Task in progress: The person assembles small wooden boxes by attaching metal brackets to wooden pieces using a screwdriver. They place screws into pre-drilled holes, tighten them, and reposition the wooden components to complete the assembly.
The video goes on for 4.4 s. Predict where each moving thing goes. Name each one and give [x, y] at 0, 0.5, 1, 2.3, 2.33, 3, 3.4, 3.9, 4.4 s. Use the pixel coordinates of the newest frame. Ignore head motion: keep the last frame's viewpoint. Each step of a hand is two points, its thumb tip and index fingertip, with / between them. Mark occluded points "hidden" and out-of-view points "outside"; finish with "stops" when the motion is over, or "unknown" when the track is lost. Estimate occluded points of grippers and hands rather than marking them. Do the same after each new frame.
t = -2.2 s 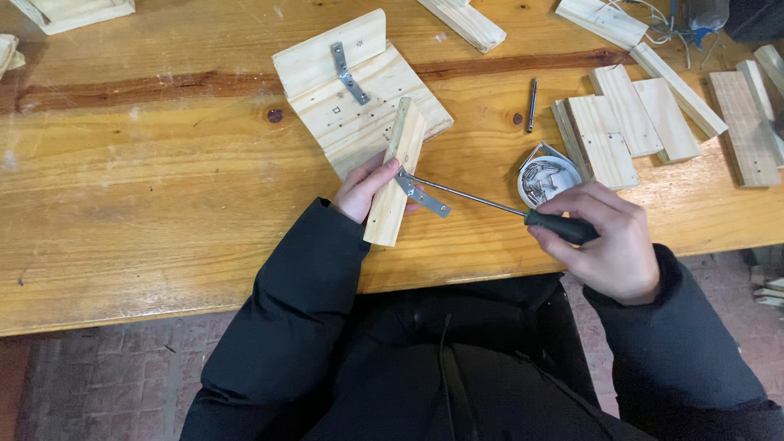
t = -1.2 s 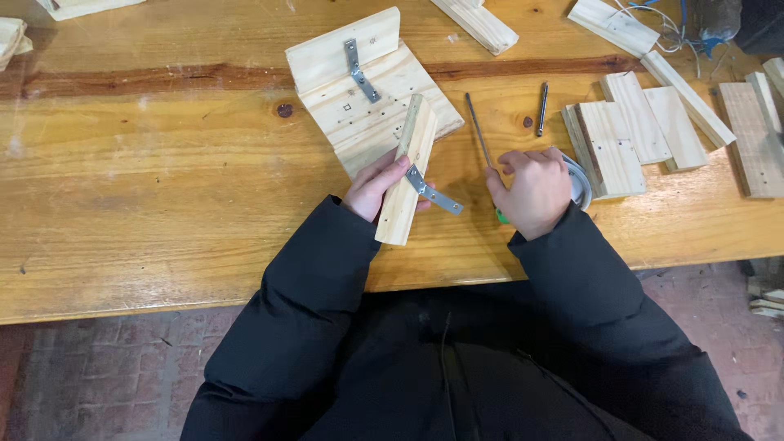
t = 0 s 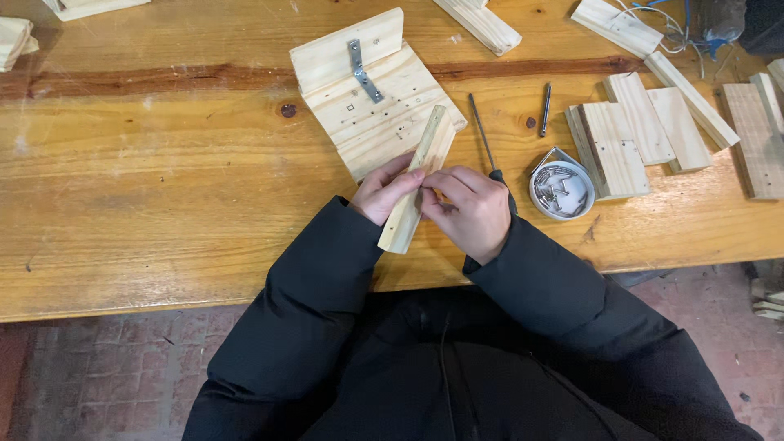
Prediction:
small drilled wooden plank: [416, 180] [414, 179] [414, 181] [420, 183] [420, 183] [451, 205] [459, 216] [477, 217] [477, 217]
metal L-bracket: hidden hidden hidden [440, 207] [441, 206] [518, 195] [507, 207] [543, 172] [559, 142]
left hand: [425, 168]/[426, 146] [425, 169]/[428, 149] [421, 168]/[422, 151] [422, 172]/[427, 156] [423, 173]/[428, 156] [434, 204]/[420, 166] [452, 244]/[443, 209] [512, 183]/[519, 178] [533, 160]/[539, 155]
right hand: [434, 183]/[424, 184] [424, 181]/[424, 178] [434, 184]/[426, 187] [452, 217]/[448, 207] [455, 215]/[451, 205] [533, 203]/[538, 192] [535, 207]/[529, 204] [569, 181]/[565, 170] [588, 151]/[581, 144]

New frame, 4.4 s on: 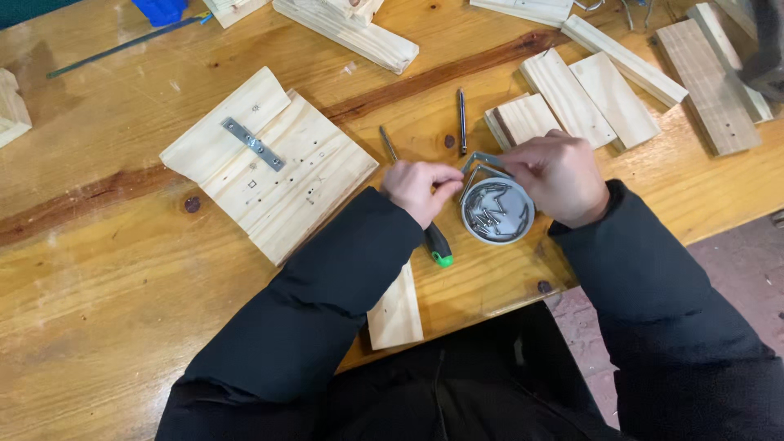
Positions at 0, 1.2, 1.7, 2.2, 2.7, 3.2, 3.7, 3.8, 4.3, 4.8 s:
green and black screwdriver: [426, 225] [426, 225] [426, 225] [426, 225] [426, 225] [426, 225] [426, 225] [426, 225] [434, 198] [439, 202]
small drilled wooden plank: [393, 300] [393, 300] [359, 284] [389, 237] [538, 166] [551, 142] [534, 154] stops
L-shaped wooden assembly with bracket: [270, 165] [270, 165] [270, 165] [270, 165] [270, 165] [270, 165] [270, 165] [270, 165] [287, 165] [314, 180]
left hand: [457, 183]/[462, 176] [372, 229]/[371, 211] [356, 227]/[336, 192] [352, 183]/[316, 143] [458, 104]/[459, 92] [488, 105]/[492, 81] [447, 179]/[451, 172] [413, 202]/[414, 195] [344, 234]/[306, 189] [341, 259]/[327, 213]
right hand: [509, 162]/[498, 157] [416, 307]/[415, 290] [396, 334]/[398, 287] [453, 272]/[450, 240] [580, 228]/[599, 200] [585, 203]/[604, 185] [587, 216]/[593, 208] [526, 245]/[528, 234] [451, 243]/[465, 229] [463, 237]/[471, 220]

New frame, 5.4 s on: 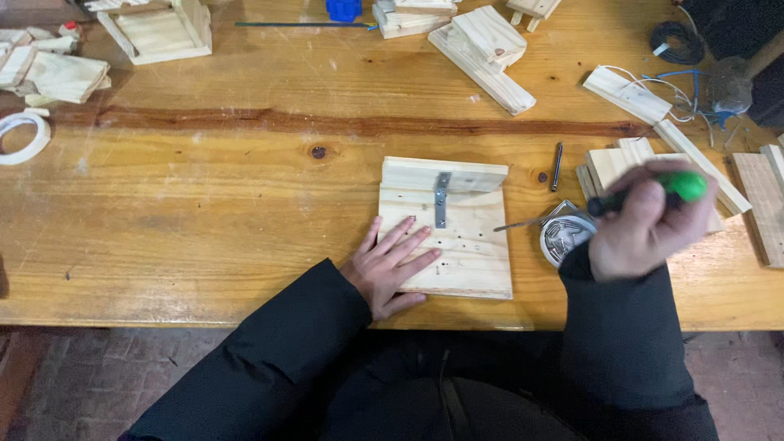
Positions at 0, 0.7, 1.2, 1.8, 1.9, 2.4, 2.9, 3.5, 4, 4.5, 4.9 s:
green and black screwdriver: [594, 207] [522, 164] [508, 167] [506, 160] [499, 161] [478, 172] [481, 163] [488, 167] [488, 174] [484, 172] [486, 167]
left hand: [424, 300]/[438, 252] [448, 232]/[443, 212] [444, 226]/[438, 214] [442, 229]/[434, 216] [440, 227]/[434, 215] [436, 224]/[434, 213] [437, 220]/[432, 213] [431, 200]/[431, 209] [427, 202]/[421, 210] [434, 208]/[431, 211] [433, 209]/[432, 211]
right hand: [661, 180]/[651, 171] [549, 107]/[558, 111] [533, 116]/[542, 115] [536, 114]/[530, 102] [519, 113]/[517, 104] [484, 157]/[504, 89] [506, 145]/[510, 110] [514, 144]/[528, 105] [493, 157]/[530, 118] [484, 157]/[527, 109] [514, 146]/[534, 95]

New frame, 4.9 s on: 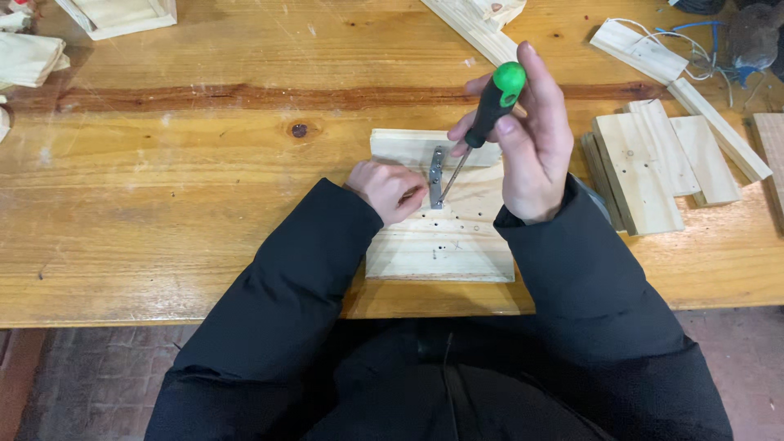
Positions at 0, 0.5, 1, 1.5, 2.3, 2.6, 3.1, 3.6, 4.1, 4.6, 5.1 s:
green and black screwdriver: [473, 143] [484, 140] [483, 143] [476, 142] [492, 149] [591, 167] [580, 213] [510, 189] stops
small metal screw: [439, 202] [439, 202] [439, 202] [439, 202] [440, 199] [442, 198] [447, 196] [450, 200] [466, 237] [516, 228] [556, 220]
left hand: [422, 189]/[421, 191] [414, 183]/[412, 180] [418, 187]/[410, 189] [421, 193]/[418, 190] [433, 208]/[438, 200] [435, 202]/[438, 202] [441, 201]/[444, 202] [436, 208]/[442, 206] [455, 235]/[460, 237] [439, 207]/[442, 200] [431, 198]/[424, 194]
right hand: [505, 118]/[528, 54] [506, 117]/[536, 54] [534, 112]/[542, 61] [502, 121]/[537, 58] [516, 128]/[562, 75] [652, 171]/[739, 162] [604, 234]/[673, 251] [514, 228]/[536, 224] [475, 240]/[471, 238] [572, 215]/[572, 212] [566, 225]/[565, 221]

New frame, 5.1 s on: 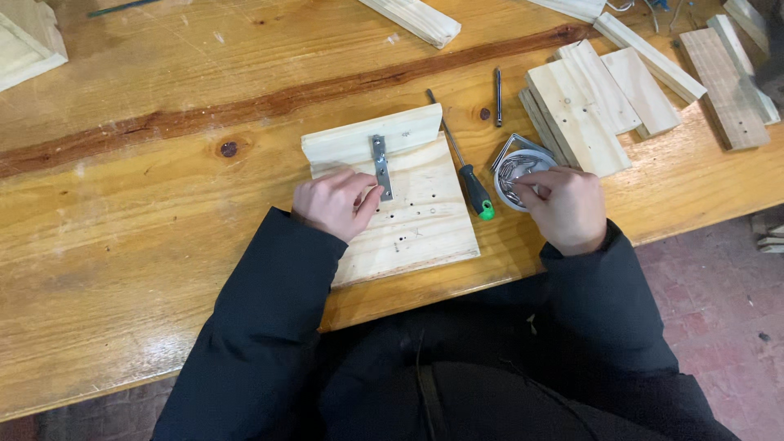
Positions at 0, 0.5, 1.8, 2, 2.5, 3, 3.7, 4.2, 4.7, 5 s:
green and black screwdriver: [462, 159] [462, 159] [424, 110] [425, 110] [422, 111] [413, 119] [403, 107] stops
right hand: [521, 186]/[520, 182] [486, 192]/[494, 182] [440, 78]/[466, 26] [435, 79]/[467, 25] [419, 68]/[472, 42] [412, 78]/[449, 49] [401, 72]/[426, 21] [399, 71]/[427, 25] [425, 68]/[433, 15] [391, 82]/[427, 11]

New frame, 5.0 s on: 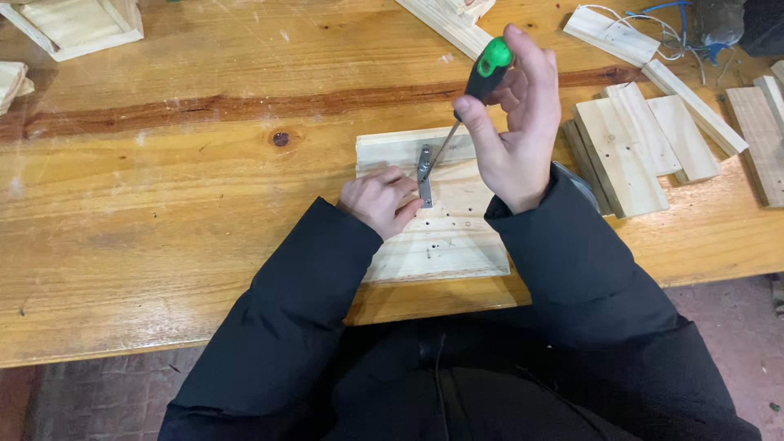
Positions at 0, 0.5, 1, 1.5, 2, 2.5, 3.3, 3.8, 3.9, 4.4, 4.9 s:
green and black screwdriver: [462, 115] [464, 114] [473, 111] [477, 116] [473, 112] [475, 113] [478, 114] [477, 117] [479, 113] [481, 118] [574, 141]
left hand: [419, 202]/[410, 190] [420, 201]/[411, 188] [421, 202]/[411, 190] [420, 201]/[412, 189] [419, 201]/[410, 190] [418, 201]/[411, 191] [419, 200]/[412, 188] [420, 201]/[412, 188] [420, 200]/[411, 189] [419, 196]/[411, 187] [421, 183]/[421, 176]
right hand: [461, 95]/[509, 35] [463, 95]/[510, 36] [502, 93]/[525, 32] [492, 85]/[528, 41] [504, 79]/[532, 35] [508, 88]/[529, 36] [512, 84]/[540, 37] [491, 85]/[532, 33] [505, 83]/[547, 29] [511, 87]/[537, 38] [633, 130]/[681, 98]

